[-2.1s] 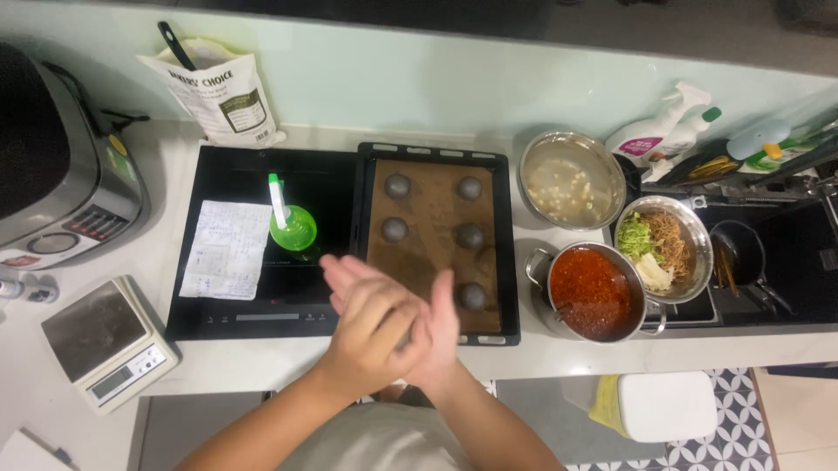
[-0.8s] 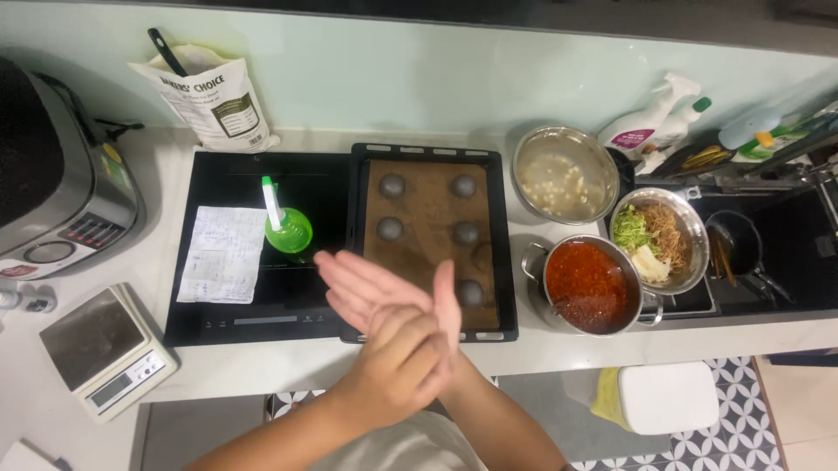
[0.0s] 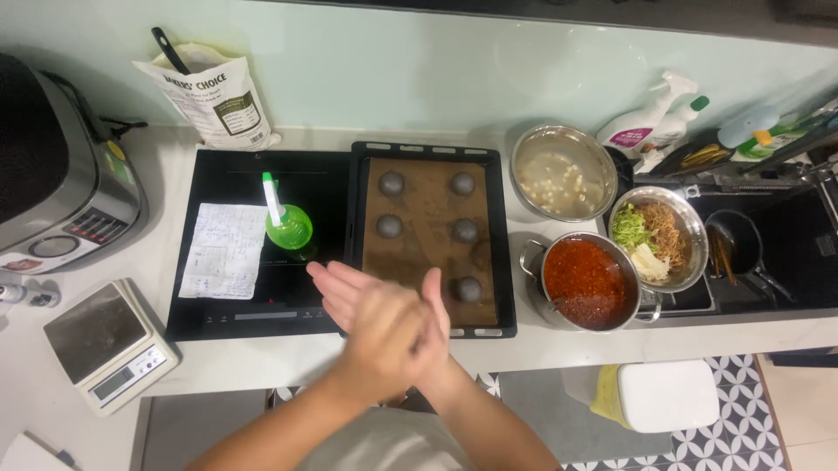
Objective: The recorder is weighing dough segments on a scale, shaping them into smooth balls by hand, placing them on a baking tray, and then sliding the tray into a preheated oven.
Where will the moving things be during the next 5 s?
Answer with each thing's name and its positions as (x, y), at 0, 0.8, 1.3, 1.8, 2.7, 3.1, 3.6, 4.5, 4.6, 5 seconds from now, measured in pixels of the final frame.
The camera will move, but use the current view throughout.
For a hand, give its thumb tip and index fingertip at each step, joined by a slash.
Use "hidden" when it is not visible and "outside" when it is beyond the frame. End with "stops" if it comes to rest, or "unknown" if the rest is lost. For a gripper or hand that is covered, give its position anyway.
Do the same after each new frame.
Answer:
dark dough ball: hidden (415, 330) (413, 323) (399, 283) stops
left hand: (437, 358)/(435, 341) (430, 359)/(408, 297) (413, 342)/(418, 325) (393, 306)/(385, 254) (402, 252)/(396, 216) (396, 242)/(400, 219) (413, 250)/(395, 206) (408, 233)/(398, 211) (395, 206)/(398, 173) (390, 194)/(399, 173)
right hand: (451, 263)/(339, 263) (462, 261)/(355, 265) (455, 300)/(408, 312) (455, 301)/(472, 267) (461, 305)/(476, 267) (479, 316)/(504, 280) (477, 312)/(496, 281) (463, 304)/(476, 265) (464, 309)/(484, 267) (494, 331)/(522, 299)

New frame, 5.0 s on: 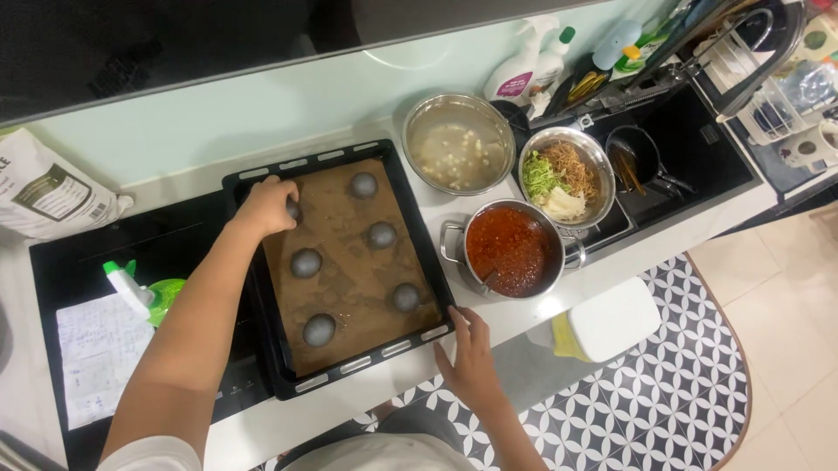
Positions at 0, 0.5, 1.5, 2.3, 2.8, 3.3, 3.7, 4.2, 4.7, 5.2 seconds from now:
dark dough ball: (319, 330) (319, 330) (291, 361) outside outside outside outside outside outside outside
dark dough ball: (305, 263) (305, 263) (295, 282) outside outside (418, 448) (410, 418) (390, 419) outside outside
dark dough ball: (291, 208) (285, 214) (273, 228) outside (429, 424) (438, 418) (446, 412) (423, 401) outside outside
black baking tray with brown liner: (339, 259) (339, 259) (330, 287) outside outside (458, 464) (450, 427) (424, 434) outside outside
left hand: (292, 228)/(295, 201) (314, 211)/(277, 178) (246, 360)/(233, 370) outside outside outside outside outside outside outside
right hand: (435, 347)/(452, 306) (448, 347)/(467, 313) (428, 329)/(441, 320) outside outside unknown

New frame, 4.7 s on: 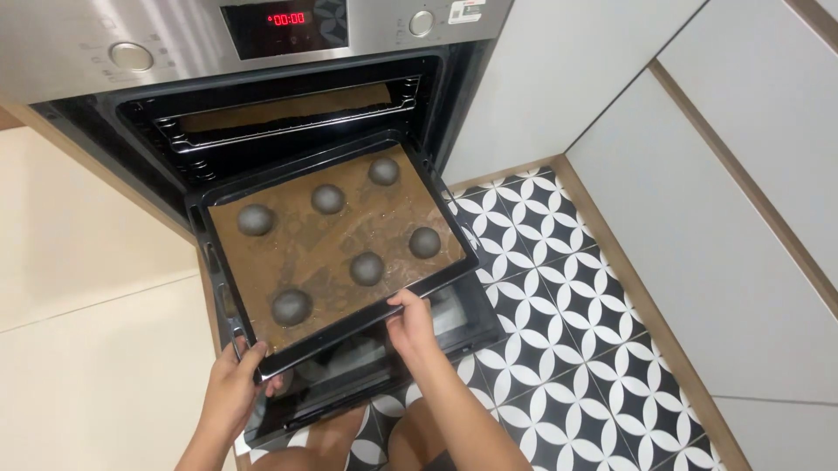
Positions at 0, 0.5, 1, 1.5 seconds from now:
dark dough ball: (255, 220) (236, 243) hidden hidden
dark dough ball: (327, 199) (302, 217) hidden hidden
dark dough ball: (384, 171) (352, 185) hidden hidden
black baking tray with brown liner: (335, 246) (317, 261) (229, 225) (201, 222)
left hand: (262, 344)/(265, 350) (248, 355)/(252, 359) (198, 292)/(210, 294) (165, 270)/(168, 272)
right hand: (393, 298)/(400, 293) (374, 300)/(378, 293) (278, 260)/(274, 261) (408, 424)/(401, 441)

